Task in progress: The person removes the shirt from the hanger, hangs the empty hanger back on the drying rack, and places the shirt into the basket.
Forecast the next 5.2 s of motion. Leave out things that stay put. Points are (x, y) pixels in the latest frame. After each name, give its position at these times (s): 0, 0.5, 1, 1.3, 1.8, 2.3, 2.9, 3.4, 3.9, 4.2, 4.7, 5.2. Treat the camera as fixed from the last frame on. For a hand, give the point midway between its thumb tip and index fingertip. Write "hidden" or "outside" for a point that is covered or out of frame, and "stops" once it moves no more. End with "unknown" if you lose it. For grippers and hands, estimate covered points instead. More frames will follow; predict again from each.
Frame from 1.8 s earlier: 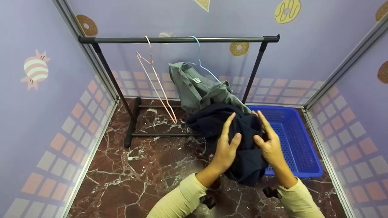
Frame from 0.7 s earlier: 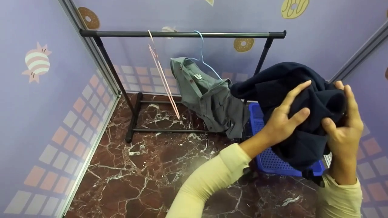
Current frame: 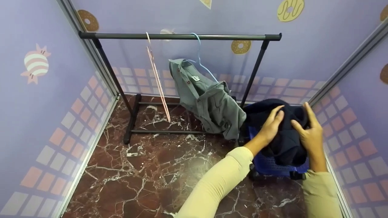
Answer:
dark navy garment: (280, 130) (270, 137) (271, 139) (271, 139) (274, 136) (274, 137) (272, 139) (271, 140) (271, 140) (271, 140) (274, 141) (276, 141)
left hand: (281, 106) (263, 116) (262, 117) (256, 123) (235, 131) (210, 131) (194, 129) (193, 130) stops
right hand: (296, 109) (275, 118) (276, 119) (264, 124) (254, 133) (257, 137) (257, 132) (246, 115) (244, 116) (250, 119) (254, 127) (253, 133)

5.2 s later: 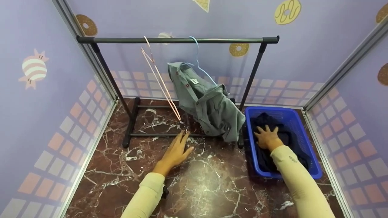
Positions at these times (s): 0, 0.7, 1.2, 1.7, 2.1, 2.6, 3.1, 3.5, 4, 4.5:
right hand: (253, 135) (266, 126) (276, 149) (272, 152) (275, 145) (252, 123) (247, 122) (253, 126) (254, 130) (254, 127)

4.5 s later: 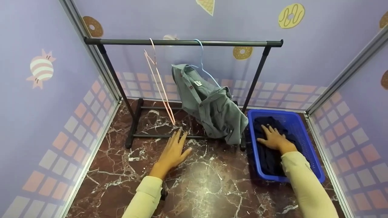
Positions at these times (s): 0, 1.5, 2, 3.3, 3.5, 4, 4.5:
gray-green button shirt: (210, 105) (210, 105) (210, 105) (210, 103) (212, 103) (217, 109) (221, 117)
light blue hanger: (204, 71) (204, 71) (204, 71) (207, 69) (210, 69) (219, 77) (223, 92)
left hand: (187, 138) (205, 118) (199, 99) unknown
right hand: (257, 130) (238, 101) (224, 90) (227, 86) (231, 86) (243, 95) (248, 107)

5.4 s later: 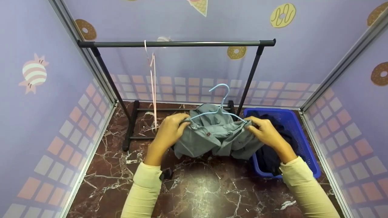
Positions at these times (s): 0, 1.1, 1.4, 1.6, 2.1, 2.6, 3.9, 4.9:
gray-green button shirt: (216, 134) (215, 140) (215, 140) (215, 140) (215, 139) (214, 138) (210, 137) (208, 135)
light blue hanger: (219, 116) (217, 122) (217, 122) (218, 122) (218, 123) (216, 123) (212, 123) (205, 119)
left hand: (188, 119) (189, 127) (191, 126) (193, 125) (199, 122) (207, 120) (205, 119) (195, 112)
right hand: (242, 122) (243, 132) (244, 133) (244, 133) (244, 134) (242, 135) (237, 131) (243, 127)

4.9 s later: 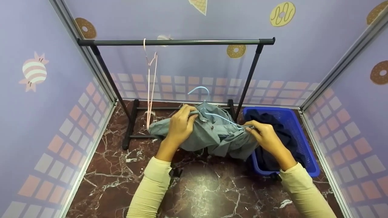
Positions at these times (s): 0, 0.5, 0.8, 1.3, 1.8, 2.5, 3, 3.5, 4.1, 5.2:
gray-green button shirt: (207, 133) (205, 130) (203, 130) (202, 133) (203, 133) (206, 138) (206, 138) (204, 143) (205, 148) (204, 147)
light blue hanger: (204, 117) (196, 113) (194, 109) (203, 112) (205, 114) (210, 119) (217, 117) (230, 116) (242, 113) (238, 107)
left hand: (195, 111) (188, 106) (187, 104) (195, 106) (196, 108) (203, 112) (199, 112) (188, 117) (187, 131) (179, 82)
right hand: (243, 125) (246, 125) (241, 129) (227, 139) (243, 128) (233, 134) (240, 132) (254, 132) (264, 132) (259, 126)

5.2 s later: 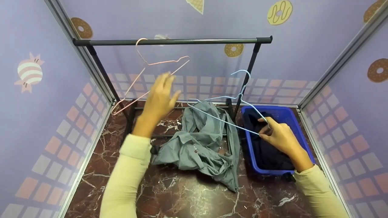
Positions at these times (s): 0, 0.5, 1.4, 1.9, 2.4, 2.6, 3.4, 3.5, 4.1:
light blue hanger: (236, 106) (233, 105) (228, 85) (217, 77) (204, 73) (202, 70) (184, 72) (184, 72) (182, 74)
left hand: (176, 82) (169, 46) (169, 40) (169, 40) (170, 40) (169, 40) (168, 40) (168, 41) (174, 37)
right hand: (256, 125) (252, 125) (251, 109) (242, 98) (232, 94) (229, 92) (209, 94) (208, 95) (200, 104)

